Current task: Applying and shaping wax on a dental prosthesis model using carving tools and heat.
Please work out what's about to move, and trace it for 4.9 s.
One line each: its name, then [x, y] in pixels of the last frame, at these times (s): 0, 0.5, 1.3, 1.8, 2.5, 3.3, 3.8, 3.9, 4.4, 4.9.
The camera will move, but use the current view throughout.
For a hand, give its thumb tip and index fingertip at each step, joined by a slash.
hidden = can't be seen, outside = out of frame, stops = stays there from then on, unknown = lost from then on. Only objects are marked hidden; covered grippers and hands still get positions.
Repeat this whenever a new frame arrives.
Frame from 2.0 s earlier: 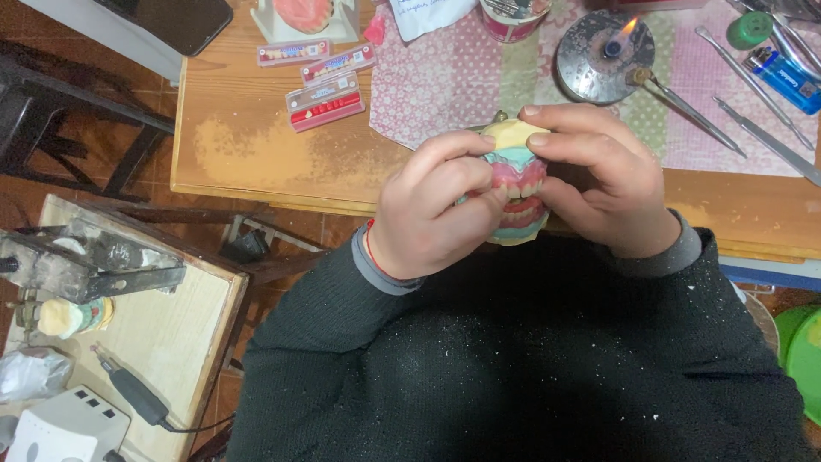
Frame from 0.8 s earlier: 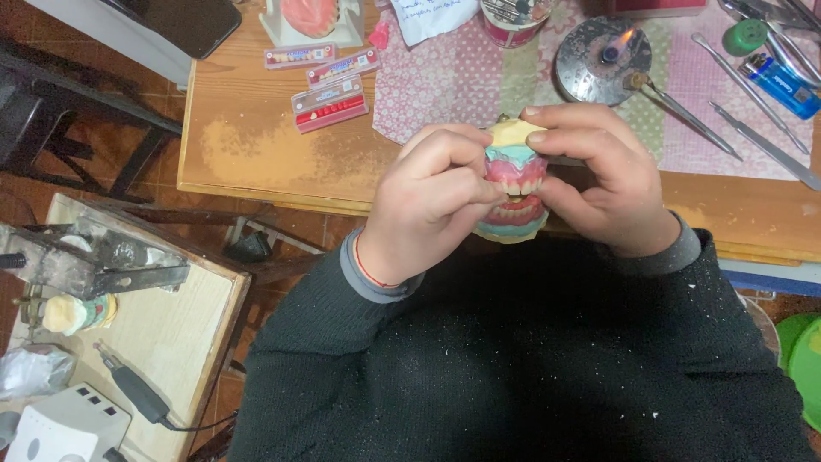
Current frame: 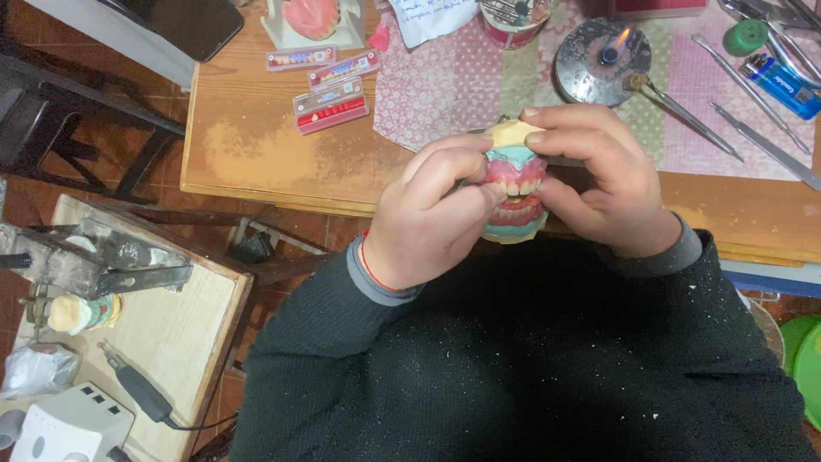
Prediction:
left hand: [502, 199]/[485, 199] [499, 200]/[495, 193] [498, 199]/[495, 191] [487, 194]/[502, 173] [490, 184]/[505, 161] [494, 253]/[503, 115] [505, 236]/[515, 137] [507, 233]/[515, 138] [508, 229]/[516, 134] [499, 209]/[519, 121]
right hand: [527, 178]/[538, 138] [528, 177]/[535, 138] [529, 175]/[535, 136] [530, 176]/[535, 134] [526, 176]/[535, 133] [532, 253]/[531, 124] [524, 223]/[535, 137] [525, 222]/[536, 139] [516, 222]/[537, 132] [510, 211]/[539, 123]

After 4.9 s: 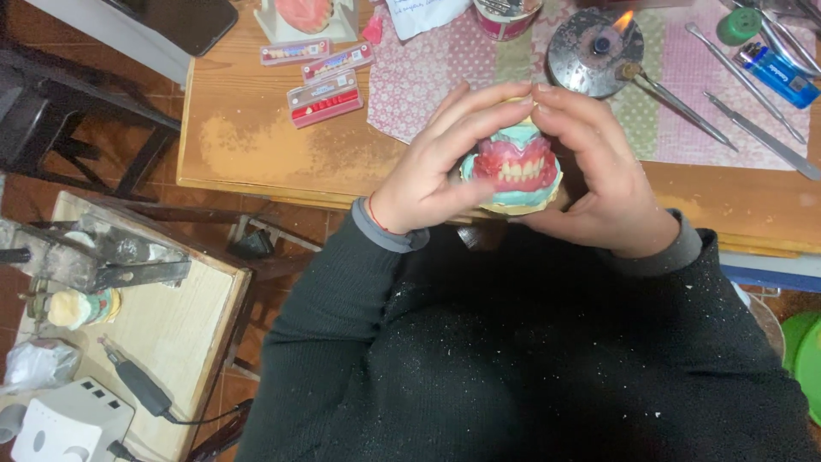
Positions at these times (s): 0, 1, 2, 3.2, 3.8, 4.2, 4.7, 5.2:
wax denture model on hinged articulator: [514, 160] [521, 157] [535, 166] [525, 158] [510, 154] [502, 151] [512, 170] [512, 159]
translucent plastic bottle: hidden outside outside [792, 152] outside stops
left hand: [499, 203]/[517, 112] [501, 147]/[535, 78] [537, 125]/[575, 71] [520, 117]/[563, 76] [475, 125]/[519, 76] [471, 128]/[517, 72] [488, 159]/[530, 106] [489, 151]/[523, 102]
right hand: [510, 204]/[537, 114] [524, 211]/[554, 106] outside [742, 175]/outside unknown

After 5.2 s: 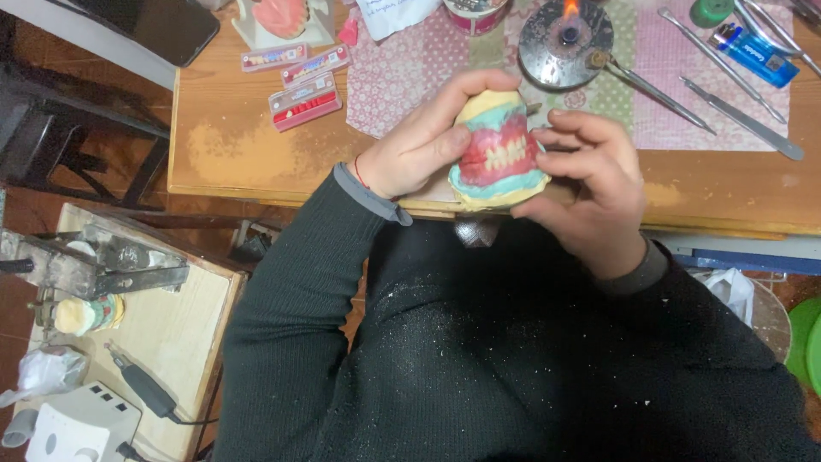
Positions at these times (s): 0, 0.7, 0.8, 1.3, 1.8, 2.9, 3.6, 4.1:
wax denture model on hinged articulator: [496, 150] [279, 96] [288, 99] [401, 86] [512, 129] [536, 154] [527, 146] [522, 144]
metal wax carving tool: [662, 96] [662, 96] [662, 96] [662, 96] [662, 96] [692, 80] [685, 78] [685, 75]
left hand: [471, 143]/[504, 93] [171, 88]/[204, 28] [178, 89]/[215, 31] [308, 44]/outside [465, 71]/[496, 22] [539, 147]/[530, 65] [531, 127]/[530, 62] [525, 125]/[521, 65]
right hand: [509, 212]/[544, 157] [377, 220]/[381, 130] [365, 193]/[393, 101] [659, 214]/[766, 151] [774, 163]/[787, 165] [685, 48]/[657, 46] [683, 45]/[648, 37] [683, 47]/[649, 40]

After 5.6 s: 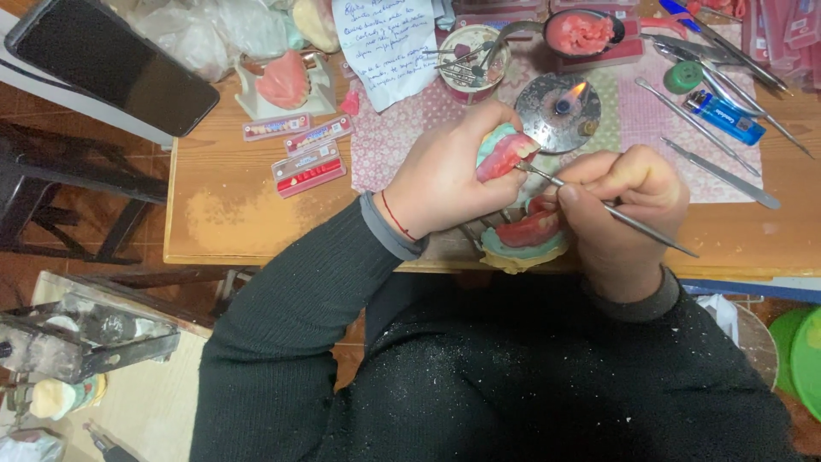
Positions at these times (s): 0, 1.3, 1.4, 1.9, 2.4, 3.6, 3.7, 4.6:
wax denture model on hinged articulator: [518, 199] [510, 196] [509, 197] [494, 205] [495, 216] [493, 192] stops
metal wax carving tool: [608, 209] [564, 248] [558, 246] [544, 164] [497, 166] outside outside [734, 53]
left hand: [519, 179]/[514, 127] [510, 175]/[510, 123] [508, 175]/[509, 121] [501, 188]/[494, 157] [503, 189]/[504, 150] [488, 192]/[506, 128] [488, 193]/[507, 128] [480, 192]/[512, 129]
right hand: [565, 186]/[592, 198] [522, 211]/[557, 219] [529, 220]/[553, 220] [519, 162]/[511, 154] [501, 168]/[472, 156] [597, 4]/[616, 5] outside/[624, 2] [738, 35]/[708, 16]

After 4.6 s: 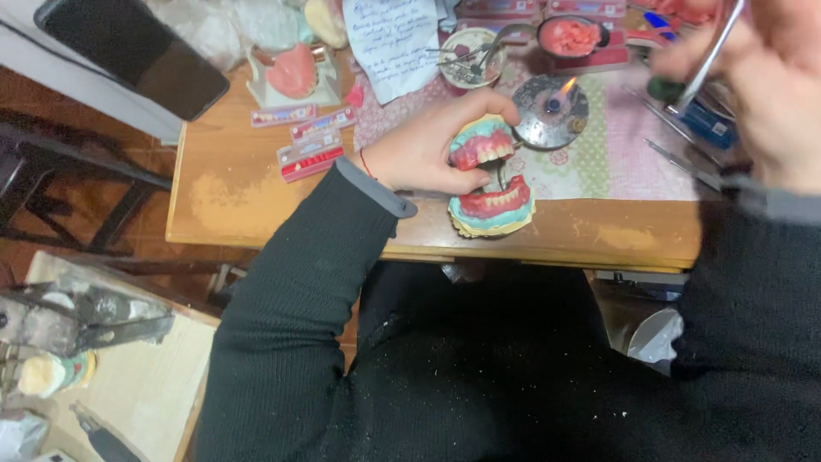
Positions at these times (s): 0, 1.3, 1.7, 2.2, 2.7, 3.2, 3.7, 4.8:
wax denture model on hinged articulator: [489, 177] [489, 179] [490, 177] [491, 178] [492, 176] [486, 177] [490, 189] [503, 158]
metal wax carving tool: [712, 54] [637, 146] [636, 144] [636, 144] [639, 154] [599, 144] stops
left hand: [481, 178]/[513, 119] [477, 167]/[505, 115] [475, 157]/[505, 117] [478, 158]/[503, 116] [481, 175]/[503, 111] [468, 138]/[500, 113] [477, 163]/[510, 131] [461, 145]/[474, 104]
right hand: [716, 41]/[690, 22] [631, 144]/[638, 142] [629, 143]/[636, 141] [627, 143]/[637, 138] [622, 146]/[628, 140] [495, 244]/[534, 135] [492, 239]/[531, 144] [518, 216]/[529, 134]

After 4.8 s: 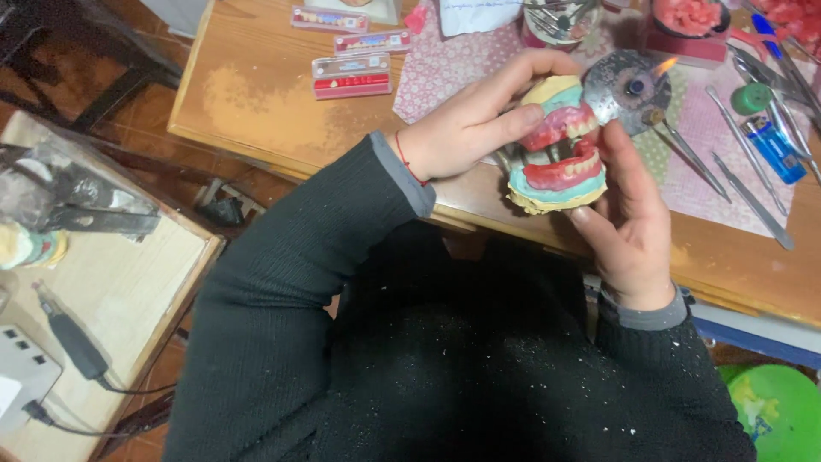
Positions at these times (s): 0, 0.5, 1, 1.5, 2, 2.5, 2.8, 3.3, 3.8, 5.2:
red and clear denture teeth case: [351, 76] [351, 76] [359, 88] [364, 110] [365, 109] [369, 200] [509, 273] hidden hidden hidden
left hand: [542, 120]/[566, 76] [512, 103]/[538, 61] [325, 97]/[326, 88] [334, 115]/[328, 114] [341, 122]/[338, 117] [292, 166]/[295, 164] [378, 173]/[379, 168] [183, 180]/[191, 175] [322, 350]/[323, 342] [112, 409]/[117, 407]
right hand: [571, 212]/[611, 126] [549, 224]/[595, 138] [387, 266]/[392, 219] [353, 216]/[381, 161] [361, 197]/[371, 123] [387, 211]/[380, 185] [524, 279]/[520, 263] [673, 359]/[676, 352] [496, 285]/[490, 292] [391, 271]/[392, 261]

